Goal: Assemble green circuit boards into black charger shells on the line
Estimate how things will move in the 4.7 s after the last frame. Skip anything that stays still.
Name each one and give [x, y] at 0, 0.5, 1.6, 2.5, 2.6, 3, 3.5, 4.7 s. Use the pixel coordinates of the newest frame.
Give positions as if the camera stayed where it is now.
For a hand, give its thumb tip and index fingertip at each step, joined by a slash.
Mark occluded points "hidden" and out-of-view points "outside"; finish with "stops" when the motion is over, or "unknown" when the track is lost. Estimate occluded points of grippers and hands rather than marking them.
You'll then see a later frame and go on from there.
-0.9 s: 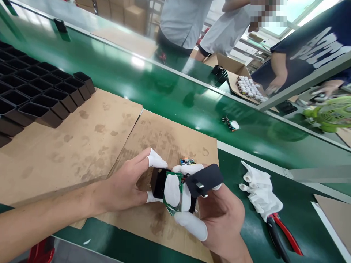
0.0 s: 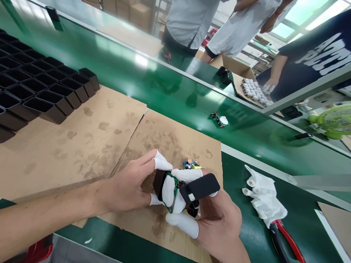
left hand: [166, 197]/[173, 175] [166, 194]/[172, 176] [159, 191]/[167, 181] [165, 194]/[168, 179] [164, 193]/[168, 179] [160, 191]/[168, 178] [159, 191]/[162, 181] [168, 194]/[170, 176]
right hand: [163, 219]/[177, 178] [163, 218]/[175, 182] [158, 209]/[166, 181] [166, 213]/[177, 180] [166, 212]/[176, 182] [163, 211]/[174, 180] [165, 211]/[174, 177] [171, 210]/[183, 173]

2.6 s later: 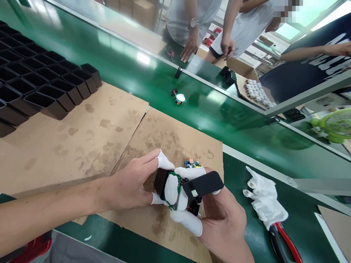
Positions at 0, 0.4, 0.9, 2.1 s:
right hand: [167, 212]/[178, 182] [164, 211]/[176, 180] [166, 210]/[177, 177] [172, 210]/[186, 173]

